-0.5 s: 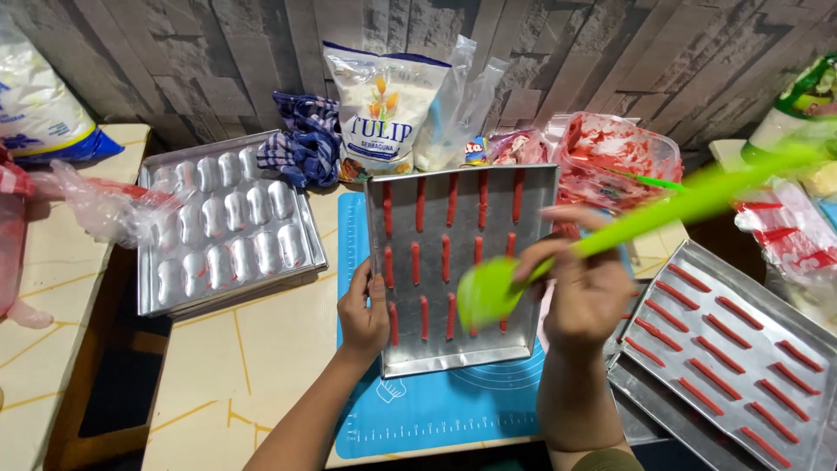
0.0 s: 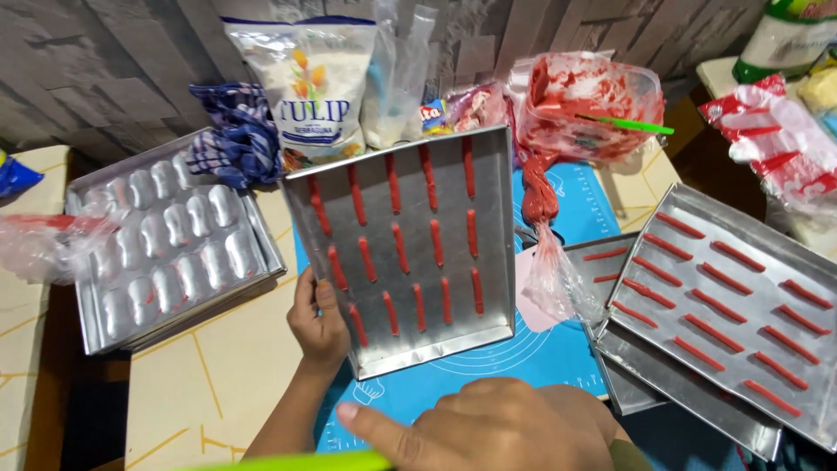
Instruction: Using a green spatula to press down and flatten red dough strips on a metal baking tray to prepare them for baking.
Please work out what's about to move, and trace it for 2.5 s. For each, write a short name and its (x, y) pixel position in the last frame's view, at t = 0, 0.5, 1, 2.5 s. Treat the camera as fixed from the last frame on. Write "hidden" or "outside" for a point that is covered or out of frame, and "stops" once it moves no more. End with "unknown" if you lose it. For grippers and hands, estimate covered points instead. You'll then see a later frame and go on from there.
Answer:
green silicone spatula: (320, 463) (403, 428) (483, 393) (482, 246)

